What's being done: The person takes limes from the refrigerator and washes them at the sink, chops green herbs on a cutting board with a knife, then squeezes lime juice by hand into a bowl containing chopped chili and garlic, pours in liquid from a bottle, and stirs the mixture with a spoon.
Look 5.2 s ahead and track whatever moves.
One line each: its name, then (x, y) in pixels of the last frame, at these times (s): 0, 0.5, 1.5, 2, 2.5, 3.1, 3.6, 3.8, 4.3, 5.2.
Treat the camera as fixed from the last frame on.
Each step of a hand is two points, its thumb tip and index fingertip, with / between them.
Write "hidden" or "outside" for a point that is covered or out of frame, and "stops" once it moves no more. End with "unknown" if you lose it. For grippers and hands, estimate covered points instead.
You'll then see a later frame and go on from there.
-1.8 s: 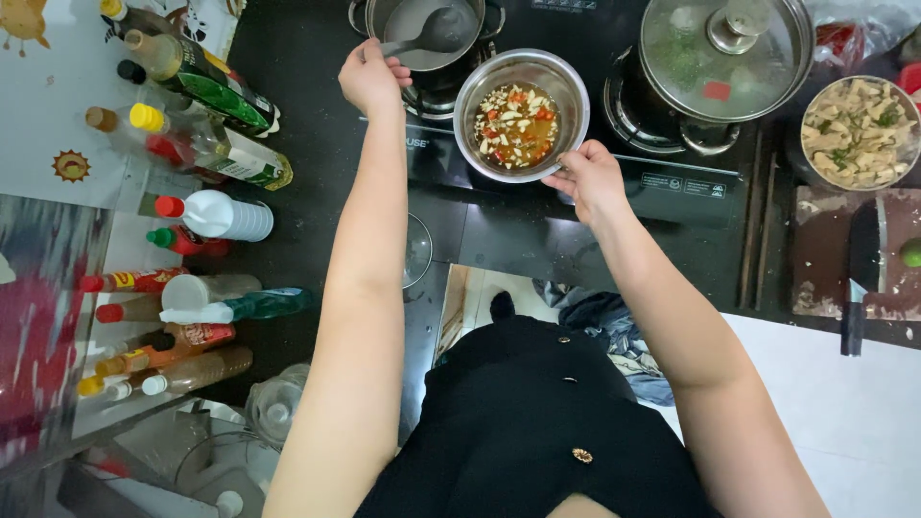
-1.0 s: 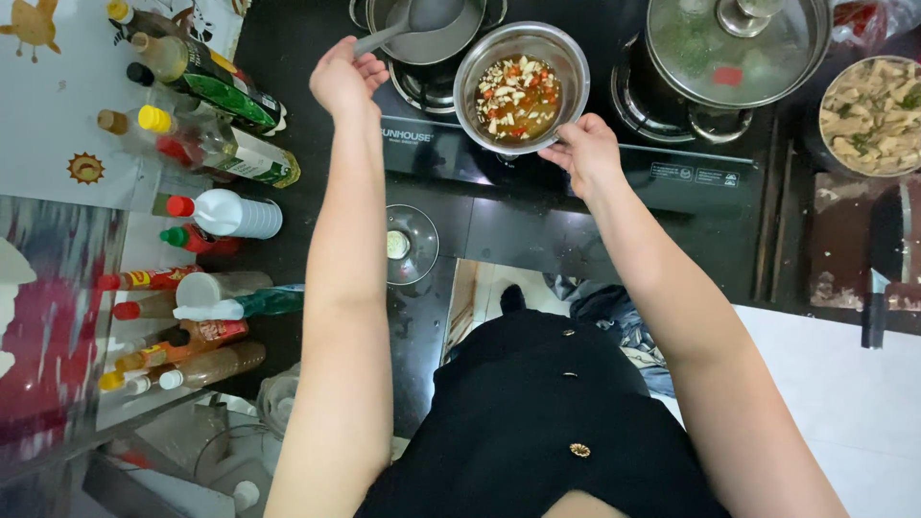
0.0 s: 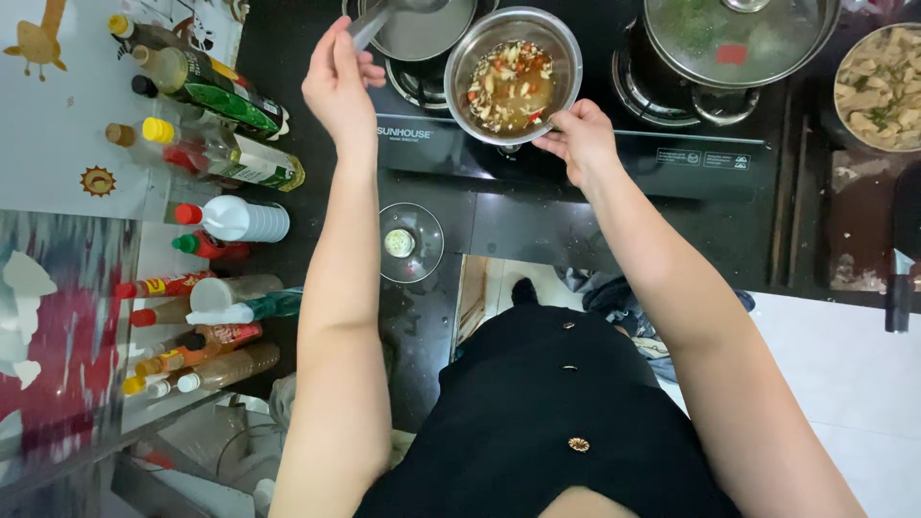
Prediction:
steel bowl of chili and garlic sauce: (512, 76) (517, 76) (521, 80) (604, 151) (718, 236) (758, 263) (748, 259) (759, 256) stops
large metal spoon: (386, 10) (419, 35) (449, 62) (569, 128) (663, 254) (749, 234) (695, 276) (705, 259) (740, 245) (737, 229)
left hand: (347, 40)/(350, 20) (366, 33)/(374, 30) (369, 74)/(380, 66) (542, 156)/(552, 136) (624, 244)/(629, 242) (740, 266)/(757, 253) (670, 277)/(670, 273) (686, 268)/(686, 261) (742, 280)/(754, 267) (737, 263)/(743, 247)
right hand: (552, 115)/(561, 114) (558, 113)/(567, 114) (562, 118)/(571, 117) (654, 188)/(660, 187) (754, 282)/(762, 283) (786, 305)/(792, 306) (775, 301)/(780, 302) (787, 297)/(789, 299) stops

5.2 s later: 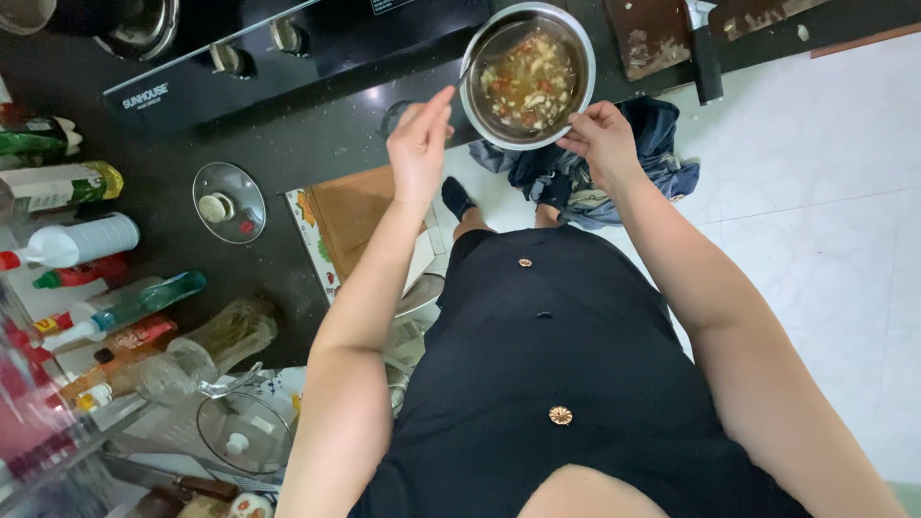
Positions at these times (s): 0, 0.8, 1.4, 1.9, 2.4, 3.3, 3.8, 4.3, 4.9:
large metal spoon: (471, 63) (491, 81) (476, 100) (487, 89) (475, 99) (494, 120) stops
black-handled kitchen knife: (698, 16) (698, 16) (698, 16) (698, 16) (698, 16) (698, 16) outside outside outside
left hand: (441, 111)/(443, 89) (437, 116)/(443, 103) (439, 133)/(443, 119) (437, 121)/(445, 110) (435, 134)/(428, 118) (647, 133)/(646, 106) (730, 28)/outside (703, 21)/(677, 16) (705, 6)/outside
right hand: (576, 113)/(580, 115) (576, 112)/(581, 114) (577, 112)/(583, 114) (576, 112)/(581, 114) (565, 122)/(566, 119) outside unknown

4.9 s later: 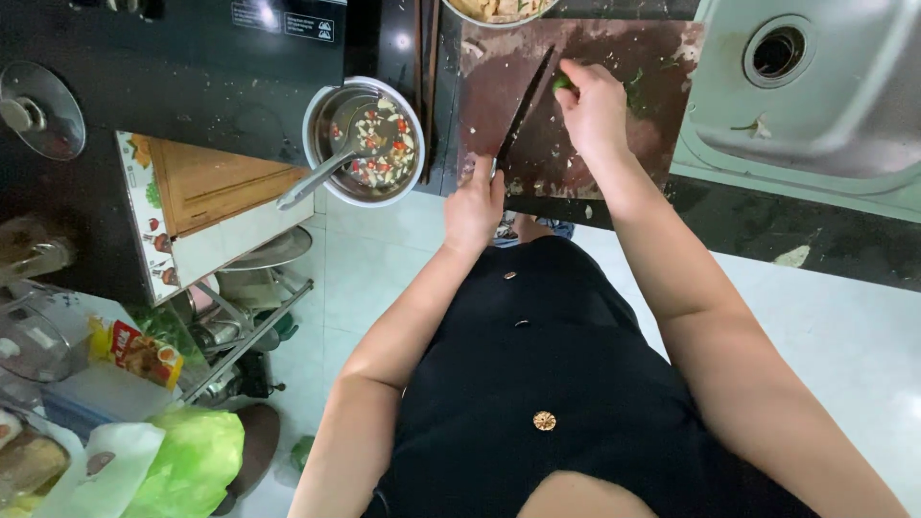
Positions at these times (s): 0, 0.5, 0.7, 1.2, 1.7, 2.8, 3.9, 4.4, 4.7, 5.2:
large metal spoon: (337, 160) (337, 160) (337, 160) (337, 160) (337, 160) (320, 184) (361, 188) (361, 198) (355, 208) (354, 214)
black-handled kitchen knife: (521, 115) (533, 122) (533, 119) (551, 83) (526, 131) (518, 133) stops
small green lime: (563, 83) (561, 85) (558, 83) (560, 87) (561, 95) (345, 157) (353, 156) hidden hidden hidden
left hand: (499, 174)/(489, 161) (506, 181)/(496, 171) (507, 186)/(497, 173) (522, 144)/(520, 133) (507, 167)/(497, 164) (305, 224)/(306, 215) (316, 228)/(333, 215) (333, 239)/(340, 226) (340, 243)/(339, 233) (353, 248)/(348, 238)
right hand: (563, 88)/(562, 65) (562, 89)/(567, 80) (564, 90)/(566, 82) (560, 89)/(563, 81) (573, 95)/(576, 76) (369, 159)/(350, 139) (369, 157)/(358, 143) (378, 151)/(377, 150) (378, 155)/(379, 150) (387, 159)/(376, 153)

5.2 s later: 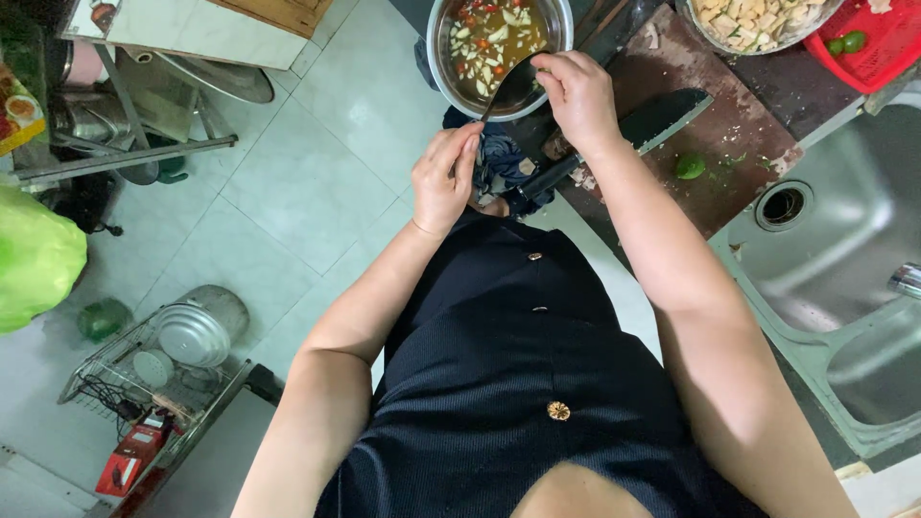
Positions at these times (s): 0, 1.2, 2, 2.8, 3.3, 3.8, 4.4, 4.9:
large metal spoon: (491, 104) (597, 122) (871, 238) (480, 39) (501, 39) stops
black-handled kitchen knife: (636, 137) (636, 137) (636, 137) (636, 137) (641, 124) (628, 117) (644, 137) (653, 131)
small green lime: hidden (578, 101) (811, 229) hidden hidden (772, 221) stops
small green lime: (855, 40) hidden hidden hidden hidden (686, 131) stops
left hand: (474, 137)/(478, 124) (554, 180)/(563, 170) (779, 252)/(794, 247) (398, 60)/(415, 70) (588, 167)/(598, 126) (588, 159)/(593, 127) (593, 169)/(588, 158) (621, 146)/(615, 130)
right hand: (540, 74)/(537, 59) (593, 103)/(583, 84) (781, 232)/(806, 214) unknown

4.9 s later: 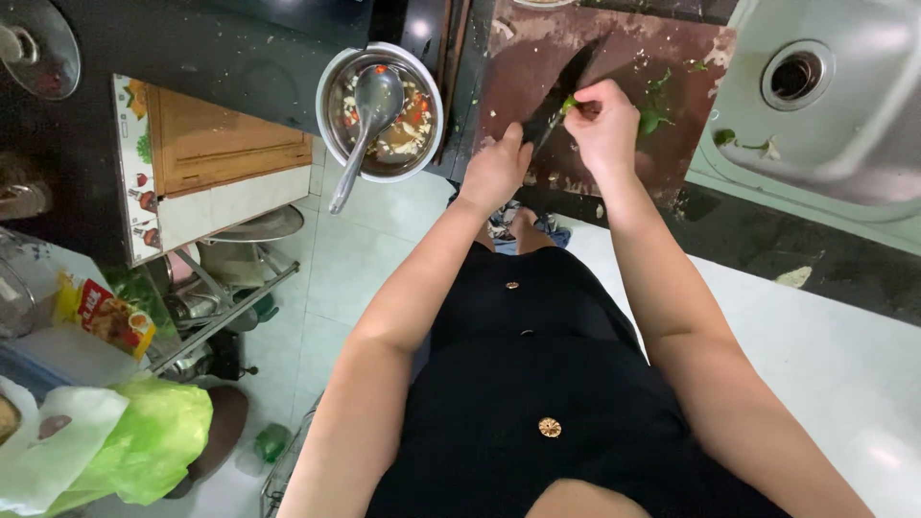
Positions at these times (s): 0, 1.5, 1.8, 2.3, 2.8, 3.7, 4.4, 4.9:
large metal spoon: (367, 132) (345, 163) (367, 170) (370, 168) (368, 163) (370, 172) (387, 175) (396, 179)
small green lime: (570, 104) (396, 125) (399, 131) (398, 124) (396, 116) (403, 111) (458, 120) (456, 122)
left hand: (528, 146)/(516, 136) (322, 204)/(325, 187) (331, 204)/(343, 189) (336, 200)/(347, 186) (334, 200)/(343, 185) (362, 215)/(358, 199) (394, 222)/(382, 206) (392, 226)/(382, 210)
right hand: (570, 107)/(581, 96) (390, 143)/(380, 119) (398, 145)/(391, 129) (386, 131)/(392, 119) (392, 129)/(377, 110) (396, 121)/(391, 110) (456, 121)/(447, 108) (459, 127)/(444, 107)

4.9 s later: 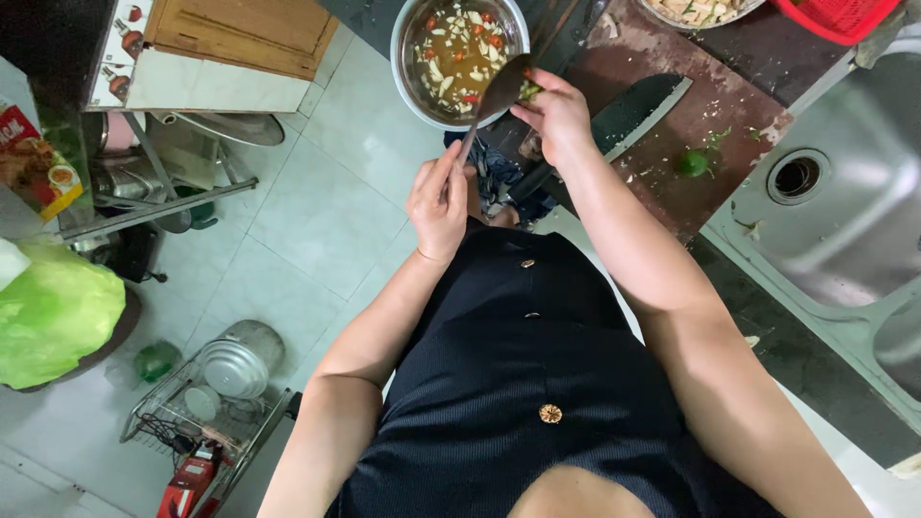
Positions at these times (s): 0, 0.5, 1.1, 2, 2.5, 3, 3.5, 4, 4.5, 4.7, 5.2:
large metal spoon: (478, 118) (506, 113) (493, 94) (449, 68) stops
black-handled kitchen knife: (616, 131) (616, 131) (616, 131) (616, 131) (622, 121) (605, 123) (625, 117) (634, 123) (631, 117) (607, 130) (591, 144)
small green lime: (528, 91) (540, 95) (563, 110) hidden hidden (776, 182) stops
small yellow-green lime: hidden hidden hidden hidden hidden hidden (652, 113) (647, 113) (653, 109) (671, 105) (576, 65)
left hand: (456, 164)/(456, 144) (475, 173)/(479, 153) (427, 140)/(433, 122) (442, 150)/(450, 148) (555, 176)/(559, 141) (556, 172)/(559, 136) (570, 168)/(562, 151) (578, 173)/(568, 158) (582, 160)/(573, 144) (564, 155)/(551, 145) (429, 129)/(430, 120)
right hand: (534, 96)/(525, 70) (558, 95)/(544, 76) (585, 96)/(573, 84) (800, 173)/(800, 161) unknown

